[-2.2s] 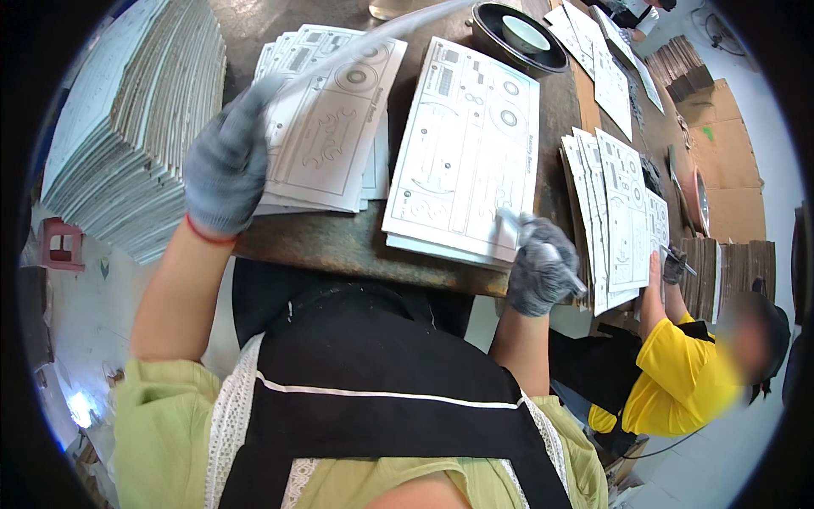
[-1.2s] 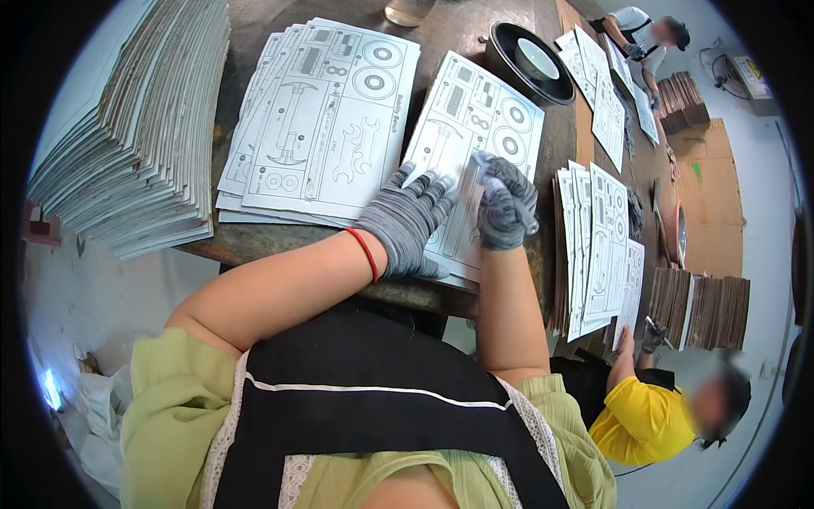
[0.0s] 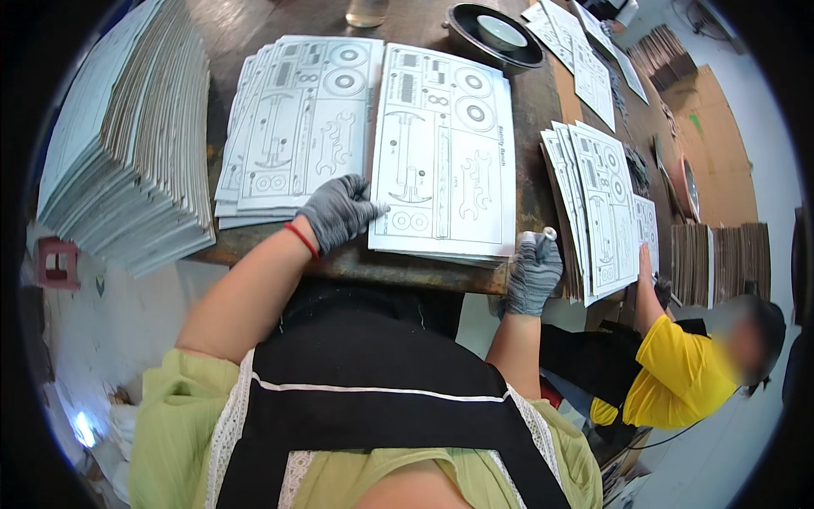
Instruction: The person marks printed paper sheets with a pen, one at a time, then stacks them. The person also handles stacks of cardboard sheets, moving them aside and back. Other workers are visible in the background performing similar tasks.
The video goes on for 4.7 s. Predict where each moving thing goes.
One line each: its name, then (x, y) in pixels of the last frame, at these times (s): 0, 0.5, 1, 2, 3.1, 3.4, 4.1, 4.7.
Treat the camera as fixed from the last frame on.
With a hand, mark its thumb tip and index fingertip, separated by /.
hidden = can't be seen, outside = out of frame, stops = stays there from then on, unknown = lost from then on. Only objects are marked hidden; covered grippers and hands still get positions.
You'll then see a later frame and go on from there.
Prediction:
silver metal pen tool: (539, 239) (510, 265) (551, 248) (484, 147) (510, 257) (504, 265) (543, 229) (496, 140)
white sheet printed with tools: (444, 146) (445, 147) (303, 126) (303, 126) (303, 126) (303, 126) hidden hidden
white sheet printed with tools: hidden hidden (444, 140) (444, 140) (447, 147) (445, 148) (307, 128) (307, 128)
left hand: (386, 211)/(376, 204) (367, 202)/(365, 200) (318, 177)/(316, 130) (444, 251)/(443, 183) (386, 209)/(378, 211) (359, 197)/(362, 194) (426, 231)/(426, 162) (437, 258)/(442, 189)
right hand: (524, 234)/(523, 242) (498, 266)/(499, 252) (542, 224)/(529, 221) (480, 133)/(469, 124) (500, 260)/(517, 242) (493, 273)/(510, 247) (532, 209)/(523, 209) (486, 129)/(478, 125)

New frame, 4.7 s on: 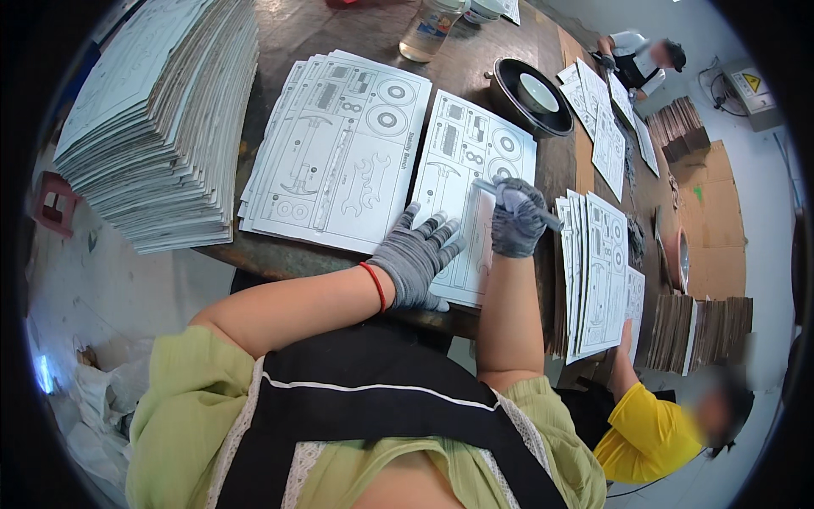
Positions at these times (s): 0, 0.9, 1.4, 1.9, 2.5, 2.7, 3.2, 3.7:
silver metal pen tool: (518, 204) (517, 335) (517, 331) (527, 286) (515, 215) (504, 215) (495, 330) (522, 331)
white sheet printed with tools: (473, 188) (472, 206) (368, 150) (350, 154) stops
left hand: (443, 303)/(459, 240) (414, 252)/(401, 224) (281, 169)/(279, 156) (378, 204)/(374, 166) (442, 299)/(452, 236) (446, 291)/(451, 231) (434, 276)/(428, 210) (394, 235)/(378, 228)
right hand: (511, 192)/(504, 187) (506, 325)/(502, 325) (503, 322)/(505, 321) (518, 276)/(510, 268) (503, 200)/(497, 192) (492, 204)/(487, 194) (476, 322)/(475, 325) (512, 321)/(511, 312)

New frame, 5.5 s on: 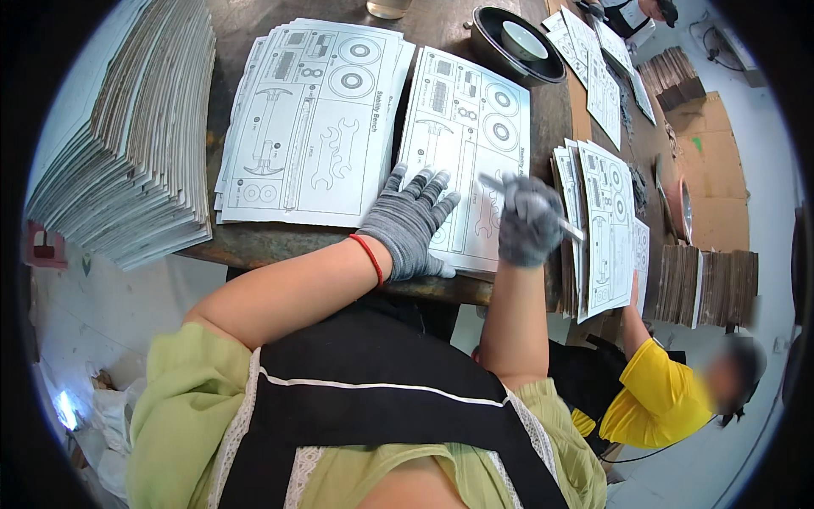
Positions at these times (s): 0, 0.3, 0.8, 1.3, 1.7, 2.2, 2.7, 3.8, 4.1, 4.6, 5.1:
silver metal pen tool: (532, 207) (513, 168) (477, 317) (567, 324) (550, 305) (515, 167) (475, 178) (537, 282) (519, 168) (483, 250) (573, 318)
white sheet printed with tools: (466, 153) (466, 153) (466, 153) (464, 181) (311, 115) (299, 129) (299, 129) hidden hidden hidden hidden
white sheet printed with tools: hidden hidden hidden hidden (459, 164) (459, 164) (459, 164) (295, 132) stops
right hand: (546, 205)/(529, 212) (512, 149)/(501, 146) (451, 309)/(456, 298) (571, 314)/(560, 332) (553, 293)/(539, 293) (508, 156)/(501, 153) (468, 168)/(464, 160) (551, 294)/(527, 258) (519, 159)/(509, 163) (460, 239)/(458, 214) (572, 320)/(562, 326)

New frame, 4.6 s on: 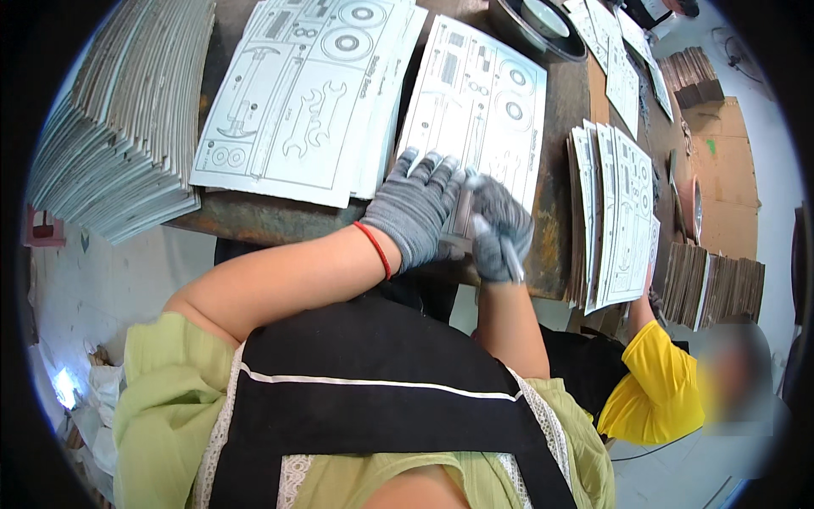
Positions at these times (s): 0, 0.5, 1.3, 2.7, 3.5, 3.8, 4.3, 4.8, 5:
silver metal pen tool: (495, 227) (589, 309) (533, 134) (586, 330) (542, 285) (551, 178) (505, 133) (482, 285) (532, 282)
white sheet printed with tools: (478, 127) (483, 142) (305, 95) (305, 95) hidden hidden hidden hidden hidden
white sheet printed with tools: hidden hidden (473, 121) outside (294, 70) stops
left hand: (460, 243)/(458, 168) (458, 232)/(460, 179) (456, 244)/(468, 167) (379, 68)/(389, 36) (362, 184)/(371, 120) (452, 236)/(473, 156) (452, 234)/(463, 161) (456, 231)/(457, 156) (443, 235)/(458, 168)
right hand: (470, 213)/(469, 186) (588, 311)/(577, 317) (531, 119)/(523, 114) (592, 341)/(579, 348) (542, 284)/(530, 292) (562, 174)/(546, 153) (491, 114)/(485, 111) (460, 271)/(463, 269) (532, 281)/(512, 270)

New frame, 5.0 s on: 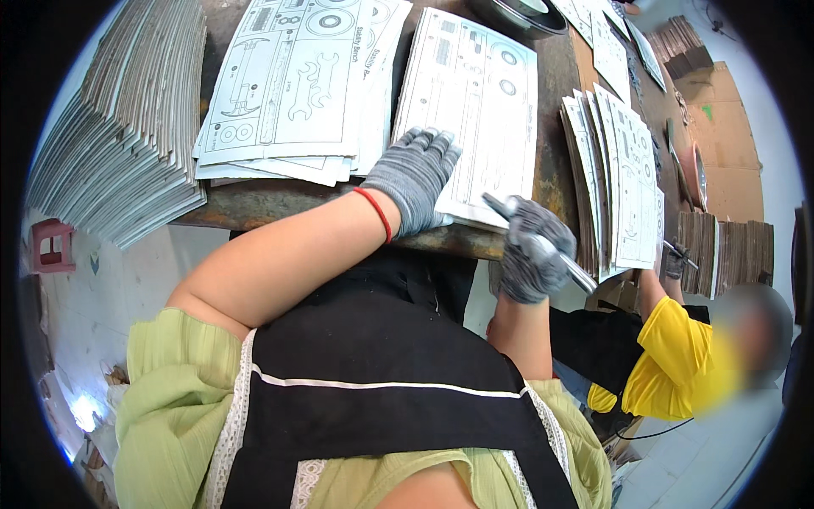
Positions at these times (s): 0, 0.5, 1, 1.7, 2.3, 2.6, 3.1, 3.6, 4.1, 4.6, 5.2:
silver metal pen tool: (539, 242) (587, 275) (544, 177) (481, 144) (602, 279) (584, 273) (525, 119) (500, 151) (556, 253) (571, 250) (514, 119)
white sheet printed with tools: (473, 117) outside (294, 74) (294, 74) (294, 74) (294, 74) hidden hidden hidden hidden hidden
white sheet printed with tools: hidden (467, 107) (467, 107) (467, 107) (482, 110) outside (287, 80) (287, 80) (287, 80) hidden hidden
white sheet printed with tools: hidden hidden hidden hidden hidden (461, 101) (461, 101) (461, 101) (469, 119) (293, 44) (281, 80)
left hand: (447, 211)/(455, 144) (317, 102)/(326, 50) (429, 217)/(446, 153) (454, 213)/(451, 137) (463, 196)/(455, 147) (229, 73)/(224, 28) (455, 214)/(464, 134) (452, 212)/(450, 138) (458, 210)/(452, 147) (232, 134)/(247, 97) (453, 214)/(460, 143)
right hand: (539, 239)/(518, 233) (596, 276)/(578, 280) (539, 166)/(527, 147) (475, 129)/(468, 117) (628, 260)/(623, 290) (594, 278)/(578, 288) (520, 100)/(514, 113) (476, 136)/(472, 123) (566, 248)/(546, 254) (587, 246)/(566, 259) (496, 98)/(488, 99)

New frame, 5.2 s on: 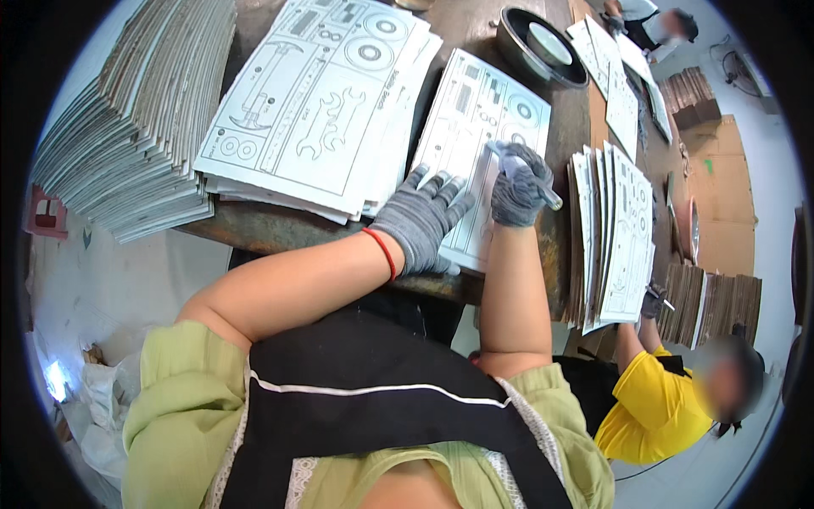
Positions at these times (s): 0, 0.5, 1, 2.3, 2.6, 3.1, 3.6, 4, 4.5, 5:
silver metal pen tool: (524, 174) (483, 299) (597, 348) (526, 168) (497, 173) (494, 297) (518, 299) (533, 314) (543, 247) (524, 174)
white sheet printed with tools: (483, 153) (483, 153) (505, 152) (321, 81) (321, 81) (321, 81) (321, 81) (321, 81) hidden hidden
white sheet printed with tools: hidden hidden (474, 155) (474, 155) (474, 155) (474, 155) (477, 160) (486, 147) (335, 98) (335, 98)
left hand: (453, 262)/(469, 193) (454, 256)/(459, 183) (478, 233)/(465, 191) (454, 265)/(467, 193) (454, 261)/(465, 184) (454, 248)/(451, 170) (444, 182)/(420, 153) (443, 206)/(441, 168) (398, 196)/(413, 135) (455, 268)/(467, 200)
right hand: (510, 152)/(502, 151) (461, 285)/(460, 274) (602, 357)/(590, 365) (520, 151)/(511, 146) (480, 156)/(479, 147) (466, 274)/(474, 279) (511, 281)/(506, 293) (528, 305)/(520, 306) (568, 254)/(538, 221) (513, 158)/(507, 148)

